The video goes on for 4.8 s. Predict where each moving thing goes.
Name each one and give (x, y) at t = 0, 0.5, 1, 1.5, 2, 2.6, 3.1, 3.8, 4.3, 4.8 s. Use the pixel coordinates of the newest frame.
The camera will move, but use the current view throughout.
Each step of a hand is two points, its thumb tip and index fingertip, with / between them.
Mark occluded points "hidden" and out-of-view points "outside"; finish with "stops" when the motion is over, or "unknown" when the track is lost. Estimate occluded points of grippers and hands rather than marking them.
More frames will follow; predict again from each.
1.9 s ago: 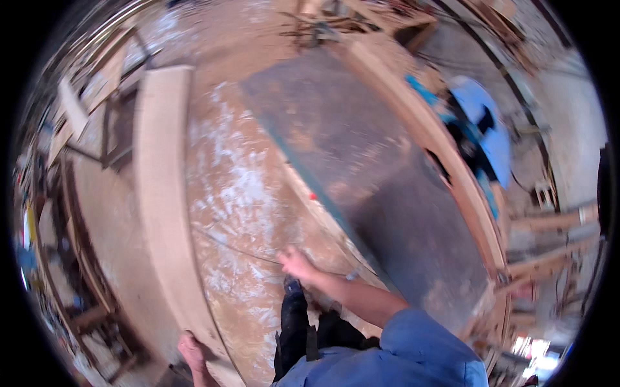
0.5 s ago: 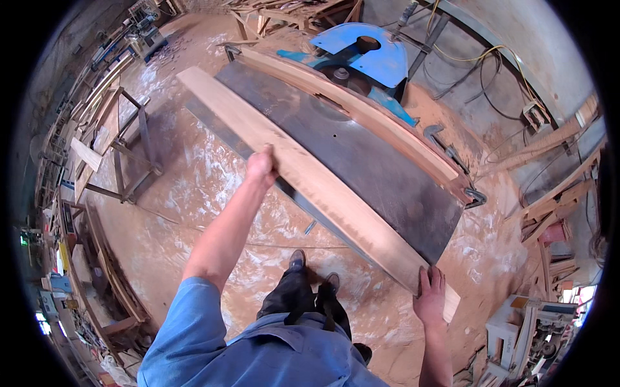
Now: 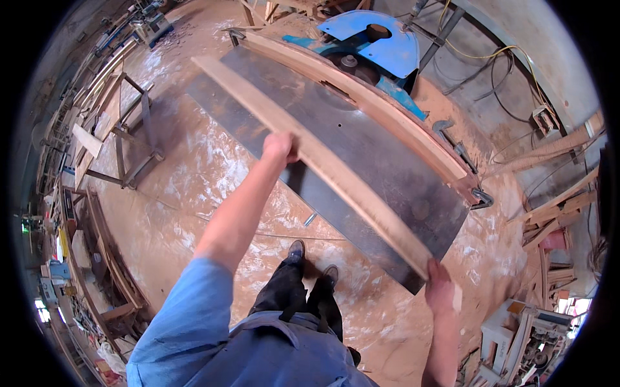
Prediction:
long pale wooden plank: (310, 150) (313, 175) (330, 195) (284, 210) (330, 146) (335, 144) (336, 126) (362, 110) stops
left hand: (291, 137)/(294, 141) (276, 152)/(280, 155) (269, 145)/(273, 147) (236, 161)/(244, 161) (296, 125)/(299, 134) (300, 131)/(294, 112) (296, 133)/(289, 114) (274, 377)/(281, 378) (297, 384)/(300, 381) (276, 384)/(279, 386)
right hand: (431, 282)/(430, 266) (426, 297)/(434, 278) (408, 284)/(430, 262) (373, 196)/(391, 181) (414, 252)/(434, 223) (416, 227)/(432, 202) (421, 219)/(435, 195) (399, 210)/(404, 197) (296, 296)/(297, 287) (282, 312)/(290, 307)

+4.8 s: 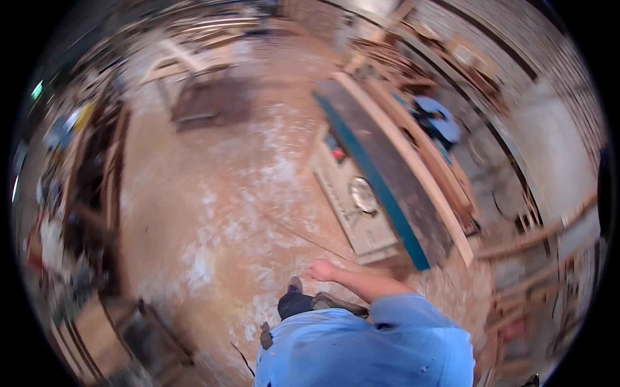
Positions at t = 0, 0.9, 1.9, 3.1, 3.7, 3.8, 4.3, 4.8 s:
left hand: (241, 369)/(244, 372) (225, 226)/(221, 227) (204, 235)/(202, 235) (288, 166)/(289, 165) (183, 223)/(181, 224) (171, 231)/(168, 235) (165, 223)/(166, 227) (156, 273)/(153, 274)
right hand: (306, 274)/(312, 275) (339, 309)/(334, 317) (331, 277)/(327, 282) (231, 323)/(224, 320) (285, 346)/(279, 348) (292, 339)/(290, 342) (278, 229)/(275, 233) (266, 168)/(266, 175)

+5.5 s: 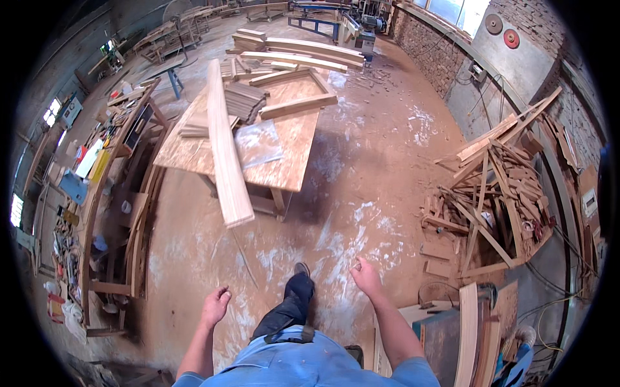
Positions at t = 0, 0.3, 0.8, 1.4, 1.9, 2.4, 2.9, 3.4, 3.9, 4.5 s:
long pale wooden plank: (467, 343) (467, 343) (467, 343) (467, 343) (467, 343) (467, 343) (467, 343) (467, 343) (467, 343) (412, 362)
wooden bar with comb-like block (featherboard jig): (293, 60) (293, 60) (287, 67) (279, 76) (326, 102) (346, 206) (358, 330) outside outside outside
left hand: (229, 293)/(226, 288) (245, 221)/(243, 216) (244, 264)/(238, 267) (284, 291)/(272, 299) (254, 123)/(248, 108) (344, 125)/(355, 115) (400, 279)/(420, 277) (423, 362)/(434, 353) (459, 378)/(472, 371) outside/(467, 382)
right hand: (350, 270)/(357, 259) (374, 207)/(379, 195) (335, 84)/(337, 70) (321, 76)/(326, 71) (379, 131)/(389, 121) (396, 278)/(417, 274) outside outside outside outside

